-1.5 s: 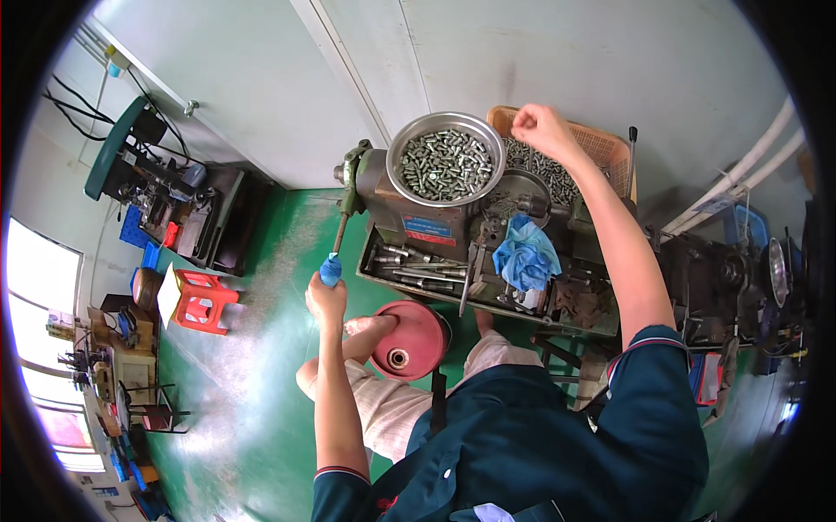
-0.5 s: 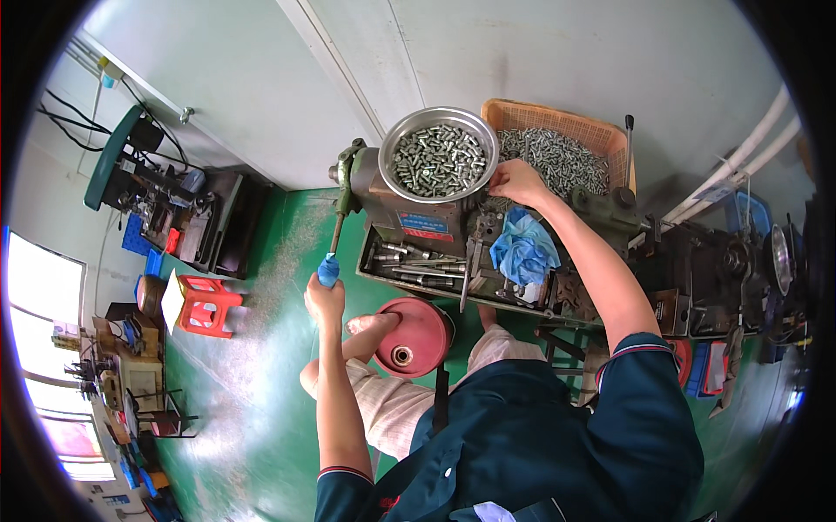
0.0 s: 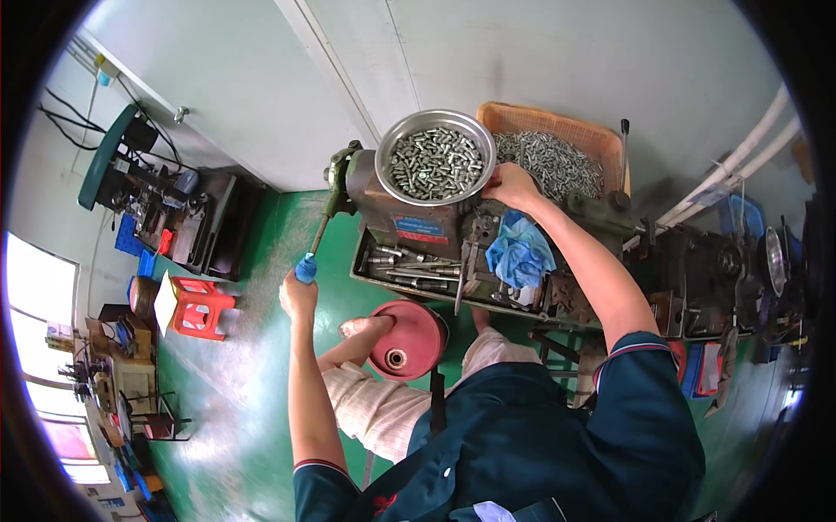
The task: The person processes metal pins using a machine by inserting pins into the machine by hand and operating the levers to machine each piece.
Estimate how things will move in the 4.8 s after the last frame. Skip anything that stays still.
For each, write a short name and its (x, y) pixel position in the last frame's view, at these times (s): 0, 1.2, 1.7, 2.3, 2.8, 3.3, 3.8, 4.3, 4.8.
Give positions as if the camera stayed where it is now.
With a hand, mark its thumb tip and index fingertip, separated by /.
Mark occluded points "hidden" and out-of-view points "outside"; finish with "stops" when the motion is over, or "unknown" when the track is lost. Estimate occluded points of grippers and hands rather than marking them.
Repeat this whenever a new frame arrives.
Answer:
metal lever with black grip: (623, 150) (655, 222) (655, 222) (654, 225) (659, 195) (627, 151) stops
left hand: (308, 279)/(303, 273) (295, 274)/(293, 269) (296, 275)/(292, 269) (296, 271)/(294, 268) (295, 275)/(292, 269) (294, 275)/(293, 270) (316, 284)/(311, 281) (328, 284)/(321, 280) (329, 283)/(322, 282)
right hand: (484, 196)/(486, 191) (663, 227)/(682, 241) (663, 227)/(681, 242) (663, 230)/(681, 246) (655, 193)/(666, 183) (489, 192)/(491, 186) (487, 196)/(487, 190) (494, 120)/(498, 118) (428, 151)/(430, 148)

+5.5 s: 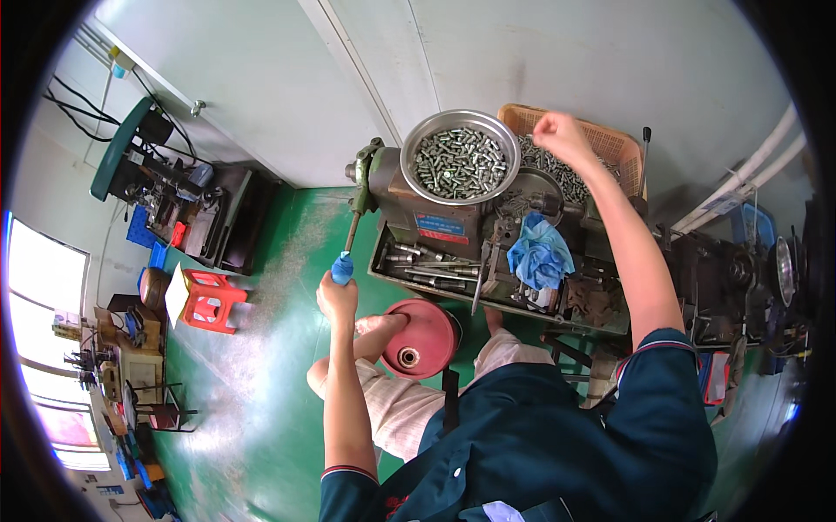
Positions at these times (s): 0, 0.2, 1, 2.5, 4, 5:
lever with blue handle: (350, 236) (351, 236) (352, 235) (330, 231) stops
metal lever with black grip: (645, 155) (645, 155) (645, 155) (670, 226) (666, 227) (653, 162)
small metal pin: (532, 136) (513, 183) hidden hidden hidden hidden
left hand: (348, 279)/(341, 278) (348, 279)/(341, 278) (349, 279)/(341, 278) (314, 269)/(312, 266) (313, 265)/(309, 264) (320, 276)/(318, 271)
right hand: (533, 139)/(536, 136) (517, 183)/(519, 179) (507, 196)/(509, 190) (679, 233)/(695, 247) (675, 235)/(690, 247) (503, 195)/(502, 188)

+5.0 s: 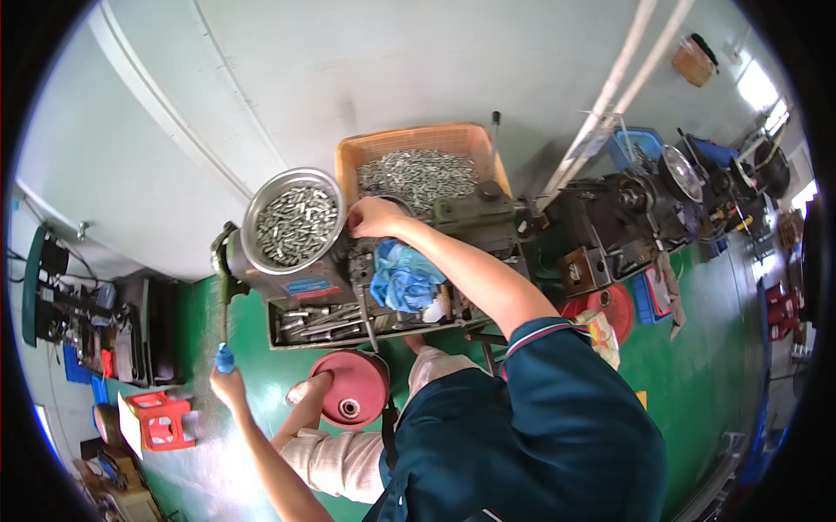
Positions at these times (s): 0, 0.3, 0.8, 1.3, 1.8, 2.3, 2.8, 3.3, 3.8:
lever with blue handle: (225, 324) (240, 322) (241, 321) (240, 323) (238, 321) (231, 325) (239, 322) stops
small metal pin: hidden hidden hidden (290, 196) (313, 177) (338, 156) hidden hidden hidden
left hand: (231, 368)/(228, 365) (252, 365)/(243, 363) (253, 364)/(247, 363) (252, 363)/(246, 364) (247, 366)/(236, 362) (240, 363)/(228, 356) (250, 364)/(238, 360) (256, 363)/(248, 364) (254, 362)/(246, 361)
right hand: (357, 235)/(355, 227) (365, 234)/(363, 227) (302, 190)/(303, 186) (299, 187)/(297, 188) (288, 203)/(289, 198) (343, 169)/(342, 168) (360, 229)/(358, 220) (369, 230)/(365, 224) (368, 231)/(356, 223)

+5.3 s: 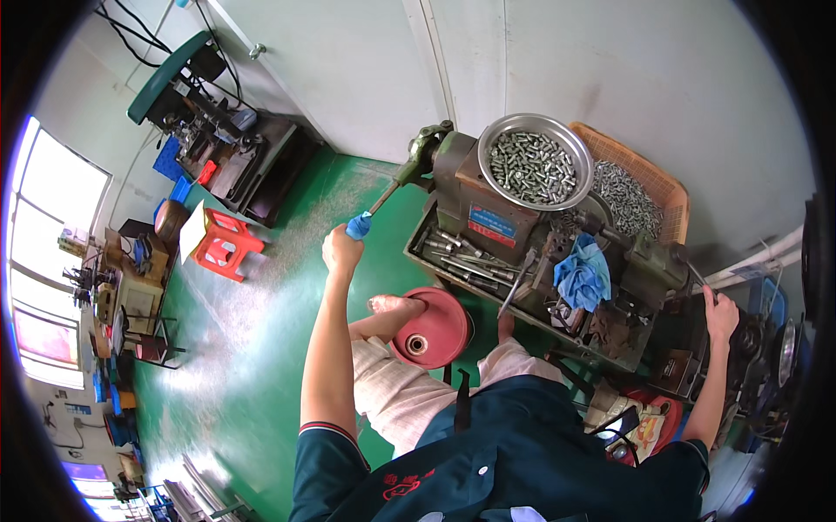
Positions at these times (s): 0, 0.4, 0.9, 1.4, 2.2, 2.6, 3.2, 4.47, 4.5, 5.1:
lever with blue handle: (381, 200) (383, 199) (380, 200) (379, 199) (401, 213) stops
metal lever with black grip: (701, 279) (701, 280) (698, 280) (700, 211) stops
left hand: (353, 237)/(352, 230) (354, 236)/(352, 230) (353, 237)/(350, 232) (352, 236)/(349, 231) (388, 255)/(380, 250) stops
right hand: (707, 287)/(718, 306) (706, 288)/(717, 305) (705, 289)/(715, 306) (604, 206)/(609, 202) (562, 211)/(564, 206) (589, 193)/(592, 191) (550, 131)/(552, 124) (551, 132)/(544, 132) stops

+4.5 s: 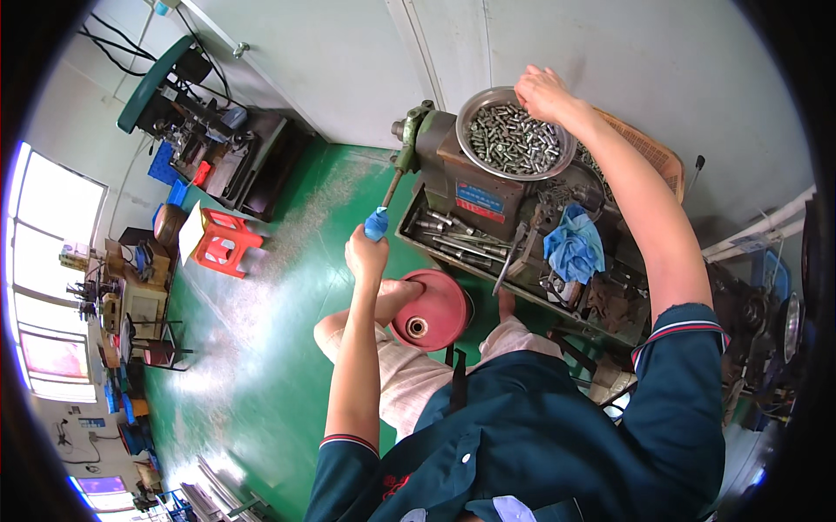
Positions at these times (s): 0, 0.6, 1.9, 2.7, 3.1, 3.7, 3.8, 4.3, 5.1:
lever with blue handle: (391, 192) (389, 192) (387, 193) (389, 192) (370, 187) stops
metal lever with black grip: (694, 179) (694, 179) (694, 179) (694, 179) (694, 179) (694, 210) (699, 228) (696, 246) (695, 250)
small metal pin: hidden (512, 105) (558, 174) hidden hidden hidden hidden hidden hidden
left hand: (378, 237)/(371, 233) (378, 236)/(370, 234) (376, 237)/(369, 235) (378, 237)/(370, 234) (348, 225)/(344, 220) stops
right hand: (534, 104)/(526, 104) (531, 105)/(525, 106) (557, 177)/(558, 173) (551, 181)/(552, 177) (553, 178)/(553, 172) (693, 189)/(702, 194) (707, 223)/(716, 230) (704, 257)/(717, 278) (702, 258)/(715, 278)

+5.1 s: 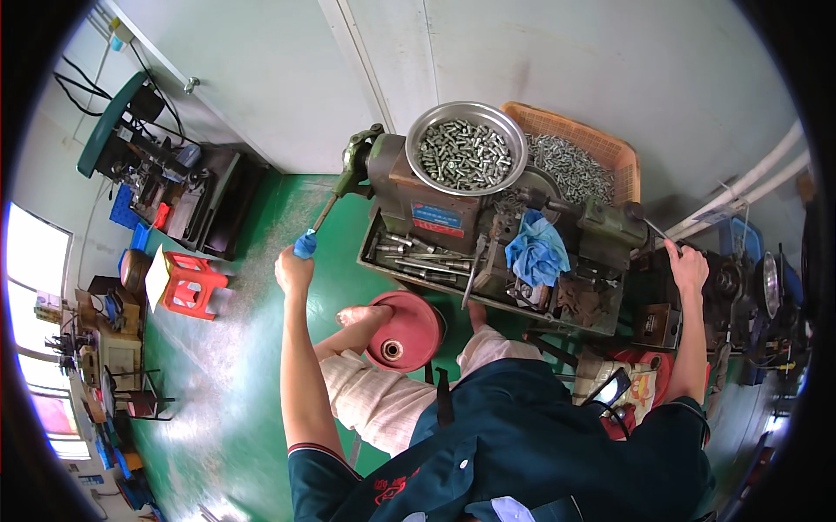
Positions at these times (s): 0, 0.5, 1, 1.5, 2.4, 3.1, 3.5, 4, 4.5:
lever with blue handle: (321, 215) (321, 215) (326, 217) (343, 223) (344, 223) (342, 223) (342, 223) (327, 218) (320, 217)
metal lever with black grip: (660, 234) (668, 211) (655, 170) stops
small metal pin: hidden hidden hidden hidden (480, 144) (507, 187) hidden hidden hidden
right hand: (668, 241)/(684, 257) (664, 208)/(675, 200) (509, 187)/(510, 182) (528, 178)/(529, 174) (494, 150)/(486, 142) (508, 190)/(508, 185) (508, 192)/(507, 188) (507, 190)/(505, 181) (631, 161)/(641, 164)

